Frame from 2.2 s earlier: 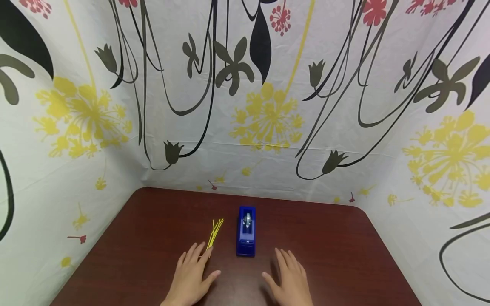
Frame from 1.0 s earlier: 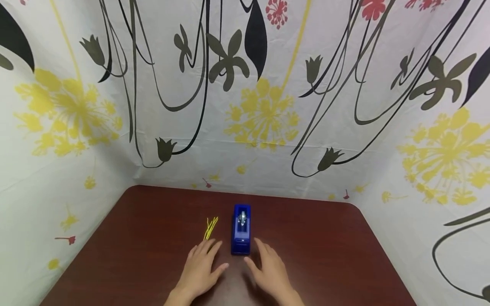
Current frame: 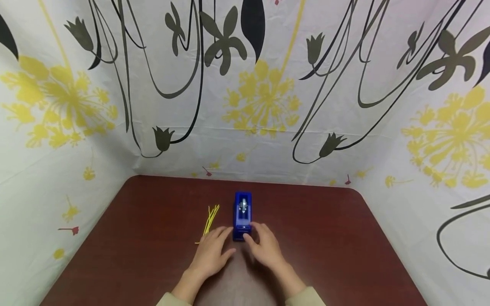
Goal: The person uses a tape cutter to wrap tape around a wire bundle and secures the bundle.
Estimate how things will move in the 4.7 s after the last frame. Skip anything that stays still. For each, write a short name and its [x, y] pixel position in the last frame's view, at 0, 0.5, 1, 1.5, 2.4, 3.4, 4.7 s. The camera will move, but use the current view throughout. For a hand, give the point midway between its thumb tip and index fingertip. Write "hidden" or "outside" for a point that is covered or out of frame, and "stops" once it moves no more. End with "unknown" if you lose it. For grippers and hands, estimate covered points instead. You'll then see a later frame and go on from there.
left hand: [238, 239] [240, 233] [242, 230] [243, 227] stops
right hand: [250, 229] [248, 227] [247, 227] [247, 226] [248, 216] [248, 223] [248, 228]

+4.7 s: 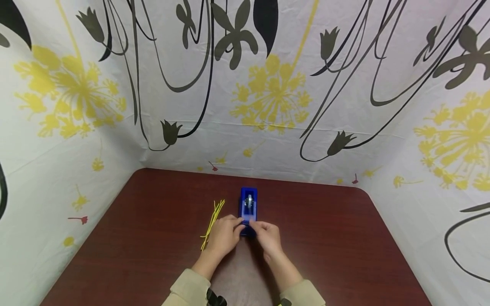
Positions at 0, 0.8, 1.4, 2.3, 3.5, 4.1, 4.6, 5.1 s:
right hand: [254, 224] [253, 227] [253, 229] [253, 232] [252, 235] [252, 236] stops

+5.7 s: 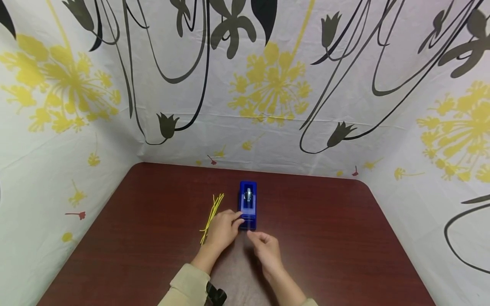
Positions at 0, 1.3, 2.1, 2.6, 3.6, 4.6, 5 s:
right hand: [251, 235] [251, 239] [251, 240] [251, 241] [251, 245] [250, 248] [250, 250]

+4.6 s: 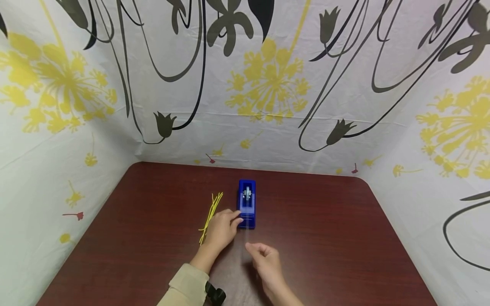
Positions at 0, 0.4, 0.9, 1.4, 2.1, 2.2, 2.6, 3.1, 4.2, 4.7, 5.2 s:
right hand: [249, 247] [250, 249] [249, 251] [249, 251] [250, 253] [250, 253] [249, 255] [250, 256] [251, 260] [250, 263] [250, 264]

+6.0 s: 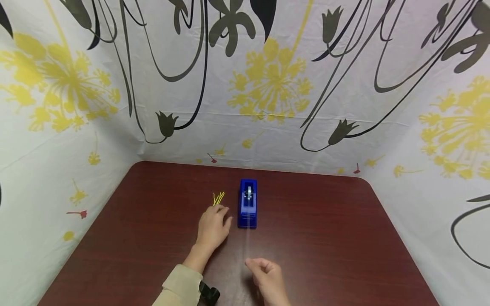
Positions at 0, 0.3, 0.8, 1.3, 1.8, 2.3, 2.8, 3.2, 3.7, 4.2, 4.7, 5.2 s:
yellow wire bundle: [217, 202] [217, 202] [217, 202] [217, 202] [212, 218] [209, 217] [210, 216] [210, 217] [206, 217] [202, 219] [199, 221] [197, 226]
left hand: [235, 213] [231, 214] [224, 213] [219, 214] [216, 218] [211, 224] [210, 224] [209, 223] [209, 225] [208, 224] [209, 224] [206, 228]

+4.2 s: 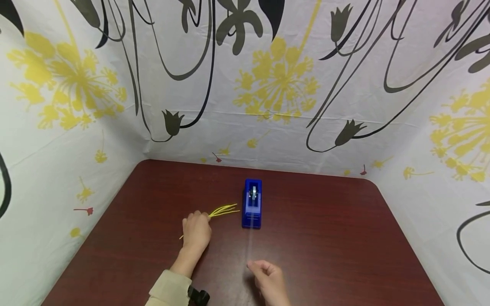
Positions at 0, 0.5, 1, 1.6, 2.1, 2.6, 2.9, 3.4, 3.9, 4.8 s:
yellow wire bundle: [211, 216] [210, 217] [207, 222] [205, 225] [207, 229] [209, 231] [211, 232] [215, 234] [223, 237] [229, 238]
left hand: [213, 223] [213, 223] [210, 227] [208, 231] [210, 235] [214, 235] [216, 236] [221, 237] [228, 240] [234, 240]

